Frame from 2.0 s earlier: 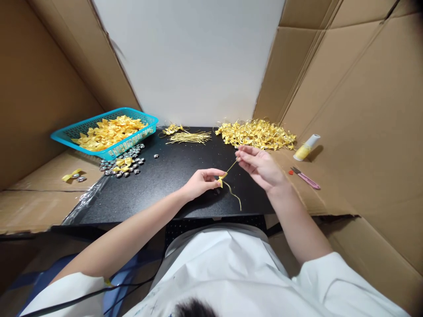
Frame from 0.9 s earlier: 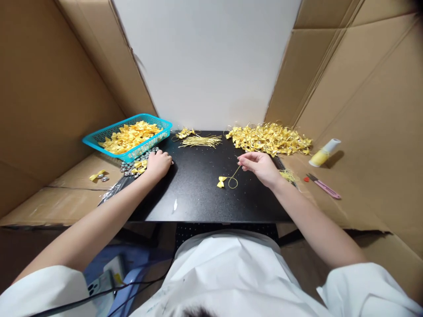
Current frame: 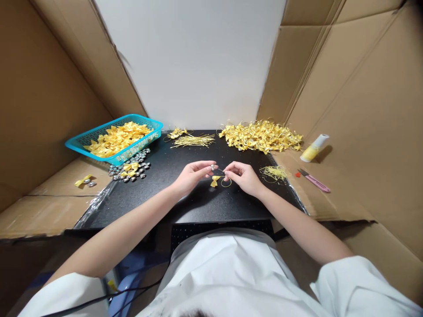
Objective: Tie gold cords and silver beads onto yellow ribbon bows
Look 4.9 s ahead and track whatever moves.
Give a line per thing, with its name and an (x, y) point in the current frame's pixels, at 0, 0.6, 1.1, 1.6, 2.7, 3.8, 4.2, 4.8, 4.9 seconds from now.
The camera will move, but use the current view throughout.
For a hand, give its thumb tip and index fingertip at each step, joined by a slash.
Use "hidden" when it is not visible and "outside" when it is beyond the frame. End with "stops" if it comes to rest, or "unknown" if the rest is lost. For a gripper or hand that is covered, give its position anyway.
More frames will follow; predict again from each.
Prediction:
silver bead: (213, 167) (218, 171) (219, 173) (219, 174) (220, 177) (219, 176) (213, 170) hidden hidden
left hand: (213, 168)/(215, 163) (217, 172)/(220, 167) (219, 174)/(220, 169) (219, 175)/(220, 170) (221, 178)/(220, 173) (221, 178)/(216, 173) (214, 170)/(212, 166) (217, 177)/(221, 175) (216, 176)/(220, 175)

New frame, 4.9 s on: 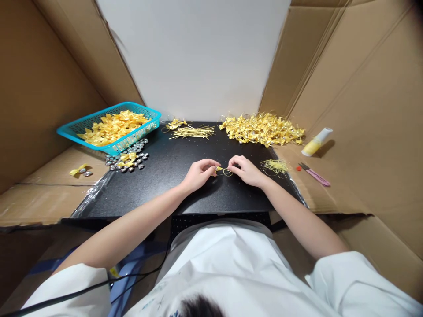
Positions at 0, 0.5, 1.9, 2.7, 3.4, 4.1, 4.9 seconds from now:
gold cord: (227, 173) (231, 183) (232, 183) (234, 183) (228, 171) (220, 169) hidden
left hand: (215, 169)/(220, 167) (214, 169)/(218, 167) (226, 176)/(222, 178) (222, 176)/(224, 178) (215, 158)/(219, 160) (219, 164)/(219, 164) (221, 167)/(224, 165)
right hand: (227, 167)/(229, 170) (225, 174)/(228, 174) (225, 173)/(225, 174) (222, 175)/(222, 177) (230, 162)/(234, 167) (224, 168)/(227, 173) (222, 170)/(222, 177)

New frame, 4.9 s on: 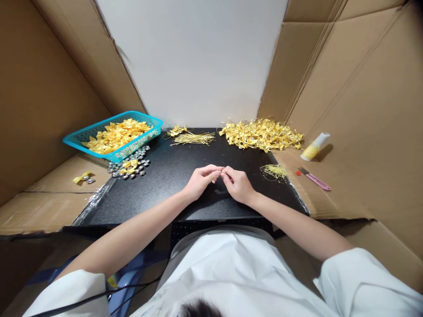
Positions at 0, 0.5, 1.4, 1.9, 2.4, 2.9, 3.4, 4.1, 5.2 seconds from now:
yellow ribbon bow: hidden hidden (214, 175) (218, 179) (220, 180) (220, 180) (222, 179) (222, 185) (224, 175)
gold cord: hidden hidden (217, 155) (209, 134) (222, 146) (240, 164) (242, 176) (246, 190) hidden
silver bead: hidden hidden hidden hidden (219, 176) (219, 176) (219, 182) (219, 187) (225, 179)
left hand: (221, 173)/(224, 170) (222, 175)/(220, 175) (221, 136)/(217, 140) (201, 73)/(198, 83) unknown
right hand: (222, 175)/(223, 182) (219, 175)/(218, 170) (216, 170)/(215, 168) (218, 176)/(216, 174) (224, 150)/(219, 143) (263, 134)/(247, 148) (271, 148)/(266, 167) (252, 163)/(256, 177) (229, 179)/(238, 186)

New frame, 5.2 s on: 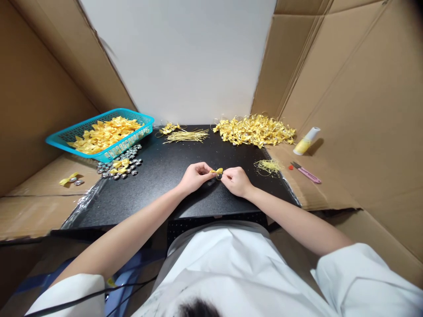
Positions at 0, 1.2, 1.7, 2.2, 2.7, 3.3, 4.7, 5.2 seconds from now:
yellow ribbon bow: (218, 172) (218, 172) (217, 170) (217, 167) (212, 170) (219, 170) (218, 172) (219, 180)
gold cord: hidden hidden hidden (227, 181) (226, 182) (218, 155) (227, 149) (229, 158)
right hand: (223, 176)/(232, 183) (223, 177)/(231, 184) (221, 178)/(226, 186) (220, 169)/(223, 173) (212, 169)/(212, 168) (218, 131)/(218, 126) (233, 110)/(232, 106) (233, 132)/(234, 126)

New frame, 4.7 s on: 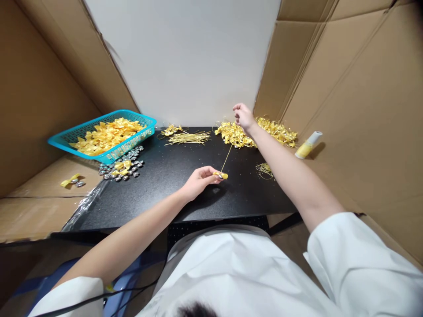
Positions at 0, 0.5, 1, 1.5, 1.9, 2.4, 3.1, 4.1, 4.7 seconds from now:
yellow ribbon bow: (221, 175) (222, 184) (220, 176) (217, 176) (218, 178) (219, 182) (224, 184) (199, 186) (212, 191)
gold cord: (229, 151) (230, 160) (226, 165) (228, 156) (227, 157) (227, 161) (228, 163) (213, 168) (213, 164)
left hand: (222, 177)/(219, 177) (224, 183)/(220, 182) (221, 176)/(218, 174) (220, 176)/(217, 174) (218, 174)/(217, 171) (222, 178)/(218, 174) (225, 188)/(223, 183) (193, 190)/(199, 191) (211, 196)/(209, 196)
right hand: (235, 113)/(234, 109) (235, 135)/(236, 128) (221, 153)/(221, 148) (217, 179)/(217, 179) (222, 172)/(220, 175) (219, 170)/(229, 179) (217, 173)/(229, 180) (219, 153)/(228, 157) (210, 148)/(213, 151)

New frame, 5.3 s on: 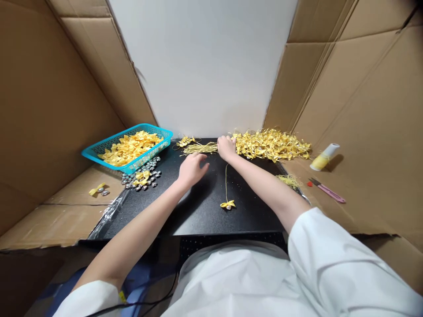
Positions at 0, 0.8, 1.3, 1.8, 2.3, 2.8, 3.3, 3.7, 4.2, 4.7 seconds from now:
left hand: (209, 165)/(209, 160) (221, 169)/(217, 172) (223, 166)/(220, 168) (222, 163)/(217, 165) (225, 166)/(217, 166) (228, 168)/(218, 167) (227, 169)/(219, 166) (230, 170)/(229, 168) (226, 167)/(225, 169) (226, 167)/(226, 170)
right hand: (219, 144)/(218, 144) (230, 154)/(229, 156) (228, 167)/(226, 168) (226, 171)/(230, 168) (228, 168)/(233, 166) (228, 169)/(233, 165) (226, 168)/(229, 166) (228, 166)/(230, 166) (226, 169)/(227, 164) (229, 168)/(227, 168)

